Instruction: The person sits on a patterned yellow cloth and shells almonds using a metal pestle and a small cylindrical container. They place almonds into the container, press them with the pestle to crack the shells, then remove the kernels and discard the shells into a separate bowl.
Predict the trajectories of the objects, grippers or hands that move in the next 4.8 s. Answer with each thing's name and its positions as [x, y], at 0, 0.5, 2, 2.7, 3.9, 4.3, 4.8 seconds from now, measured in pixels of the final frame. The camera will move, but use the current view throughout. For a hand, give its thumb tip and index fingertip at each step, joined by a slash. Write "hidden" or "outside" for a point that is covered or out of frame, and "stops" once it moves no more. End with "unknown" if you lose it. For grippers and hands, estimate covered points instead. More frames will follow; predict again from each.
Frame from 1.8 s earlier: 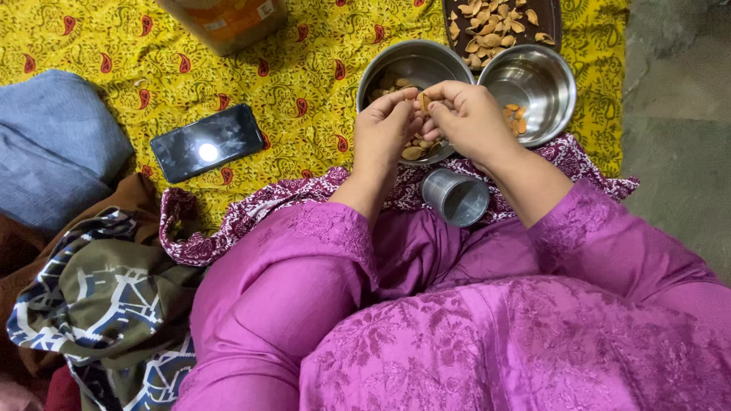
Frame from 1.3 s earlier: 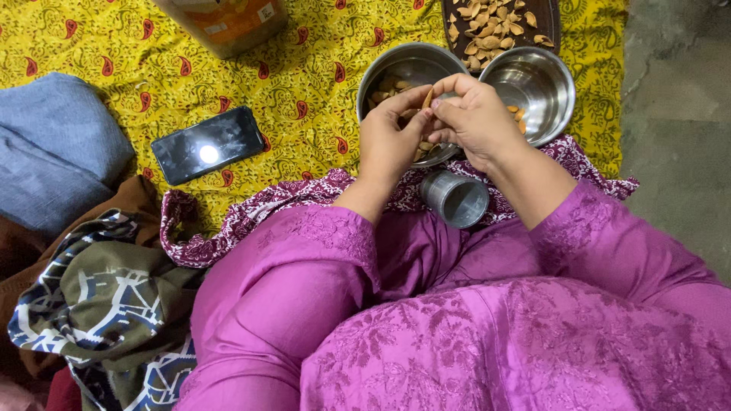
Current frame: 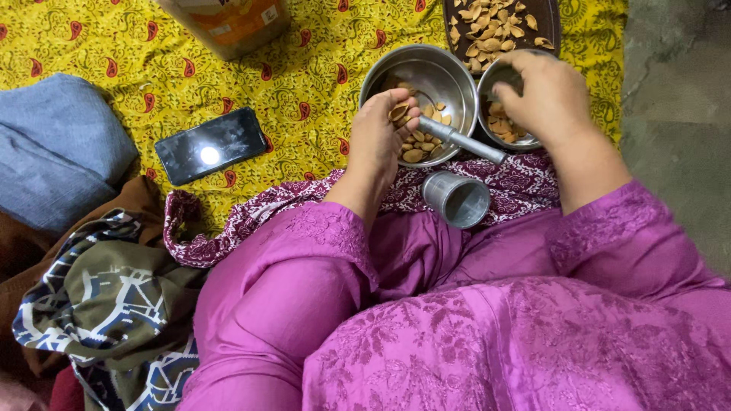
metal pestle: [455, 137] [455, 137] [455, 137] [455, 137] [445, 127] [528, 195] [476, 190]
left hand: [388, 98]/[403, 93] [468, 112]/[463, 69] [359, 69]/[387, 60] [360, 72]/[386, 64] [436, 210]/[456, 160] [448, 210]/[464, 154] [446, 205]/[462, 159]
right hand: [497, 84]/[504, 57] [462, 81]/[441, 86] [479, 34]/[480, 32] [432, 117]/[431, 109] [451, 138]/[448, 117] [568, 217]/[557, 188] [478, 198]/[484, 200]

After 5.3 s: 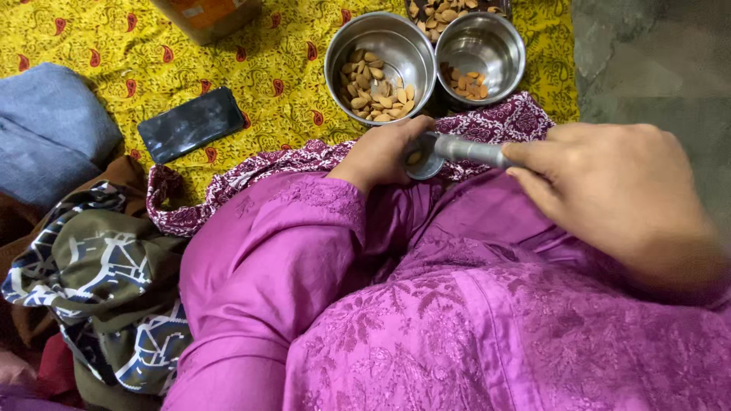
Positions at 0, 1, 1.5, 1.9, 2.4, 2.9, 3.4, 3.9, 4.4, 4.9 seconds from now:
metal pestle: [498, 154] [455, 151] [429, 95] [415, 90] stops
almond in its shell: [415, 158] [413, 157] [412, 156] [413, 159] [420, 161] [427, 163] [433, 165] [426, 64] [406, 61] [399, 68]
left hand: [415, 175]/[435, 124] [408, 178]/[430, 129] [407, 179]/[431, 122] [410, 180]/[432, 128] [414, 176]/[432, 124] [416, 177]/[433, 125] [416, 177]/[434, 129] [391, 73]/[393, 56] [405, 58]/[411, 46] [384, 58]/[395, 58]
right hand: [517, 179]/[514, 158] [456, 158]/[461, 151] [432, 104]/[422, 79] [445, 179]/[424, 171] [430, 182]/[420, 161] [427, 185]/[424, 166] [442, 172]/[431, 166] [425, 74]/[418, 63] [414, 75]/[396, 44] [403, 72]/[402, 58]

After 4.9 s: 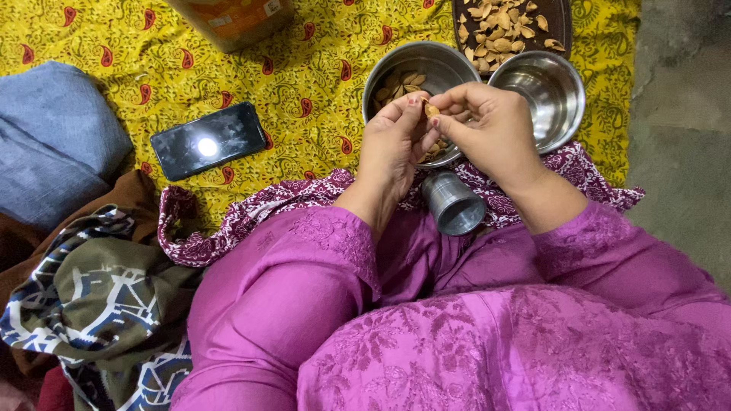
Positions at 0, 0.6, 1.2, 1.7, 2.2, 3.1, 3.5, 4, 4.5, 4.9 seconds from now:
almond in its shell: [431, 110] [413, 116] [421, 137] [413, 131] hidden hidden hidden hidden hidden hidden
left hand: [414, 97]/[424, 96] [397, 99]/[415, 96] [406, 104]/[423, 100] [394, 97]/[414, 103] [450, 102]/[466, 91] [323, 38]/[349, 1] [351, 35]/[369, 19] [427, 105]/[449, 88] [396, 167]/[396, 170] [408, 175]/[406, 179]
right hand: [437, 117]/[436, 103] [431, 129]/[425, 117] [434, 129]/[430, 113] [514, 74]/[516, 62] [450, 90]/[422, 98] outside [400, 120]/[403, 120] [456, 200]/[457, 187] [480, 138]/[486, 132] [451, 155]/[452, 135]

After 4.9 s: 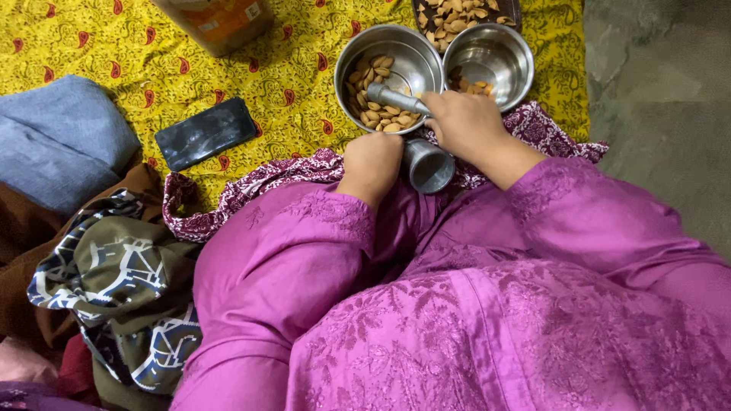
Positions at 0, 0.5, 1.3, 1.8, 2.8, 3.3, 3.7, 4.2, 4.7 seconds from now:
metal pestle: [417, 105] [495, 99] [468, 178] [503, 130] [417, 87] stops
small cylindrical metal mortar: [427, 166] [435, 172] [417, 156] [418, 160] [428, 148] [415, 84] [398, 88] [422, 149] hidden
almond in its shell: hidden hidden [411, 163] [413, 163] [425, 162] [443, 135] [455, 119] [459, 109] [442, 140]
left hand: [389, 147]/[389, 152] [431, 169]/[426, 150] [413, 183]/[424, 124] [411, 185]/[426, 128] [426, 180]/[434, 115] [434, 134]/[460, 111] [400, 114]/[387, 55] [411, 165]/[420, 120] [435, 135]/[434, 122]
right hand: [427, 123]/[427, 104] [510, 101]/[510, 86] [486, 174]/[490, 171] [548, 99]/[544, 109] [483, 119]/[464, 136] [433, 88]/[401, 89] [461, 92]/[446, 99] [478, 73]/[435, 84] [455, 127]/[417, 115]

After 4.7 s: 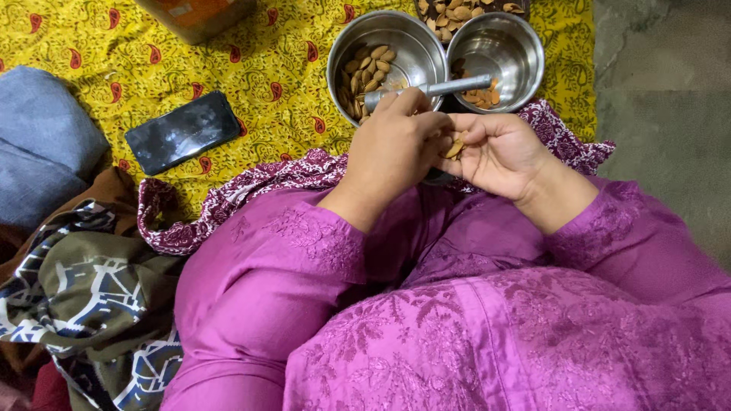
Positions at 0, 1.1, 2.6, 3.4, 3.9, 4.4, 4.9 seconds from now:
metal pestle: [429, 90] [429, 90] [429, 90] [429, 90] [429, 76] [465, 77] [454, 184]
small cylindrical metal mortar: hidden [433, 164] hidden [449, 165] [438, 165] [444, 167] [438, 171]
almond in its shell: [453, 146] [463, 139] hidden hidden [434, 167] [435, 168] hidden
left hand: [446, 142]/[446, 128] [446, 117]/[436, 108] [448, 157]/[458, 140] [430, 184]/[460, 134] [424, 181]/[456, 131] [426, 193]/[456, 133] [417, 193]/[453, 140]
right hand: [466, 131]/[424, 118] [459, 114]/[447, 126] [415, 9]/[414, 5] [445, 82]/[455, 68] [482, 65]/[489, 36] [481, 56]/[485, 61] [460, 173]/[479, 179]

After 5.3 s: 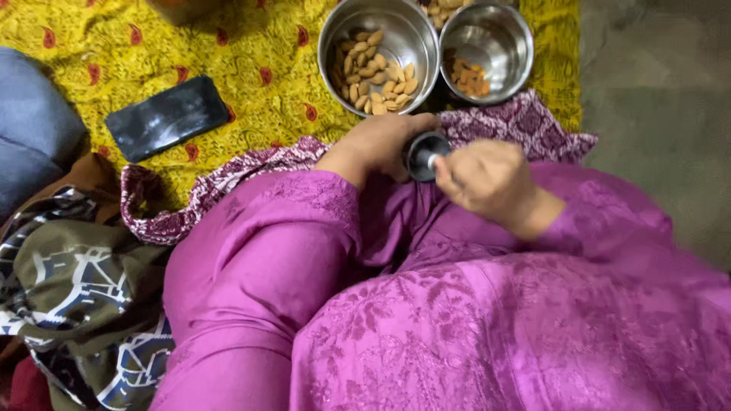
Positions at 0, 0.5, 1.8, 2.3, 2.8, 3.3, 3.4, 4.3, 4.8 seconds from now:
metal pestle: [445, 168] [515, 166] [460, 57] stops
small cylindrical metal mortar: [426, 156] [428, 153] [467, 151] [485, 163] [440, 89] [454, 146] [448, 142] [448, 161] [448, 161]
almond in its shell: hidden hidden [476, 150] [481, 124] [485, 102] [488, 83] [482, 80] [405, 56] [407, 61]
left hand: [405, 179]/[444, 128] [404, 179]/[443, 121] [462, 195]/[487, 114] [486, 174]/[492, 117] [453, 125]/[485, 103] [433, 159]/[453, 107] [426, 158]/[448, 111] [394, 25]/[403, 39] [396, 43]/[404, 42]
right hand: [448, 160]/[466, 167] [547, 163]/[563, 182] [469, 83]/[469, 54] [508, 63]/[494, 70] [455, 103]/[430, 105] [511, 33]/[467, 40] [506, 29]/[459, 37] [420, 76]/[414, 74] [421, 97]/[420, 97]

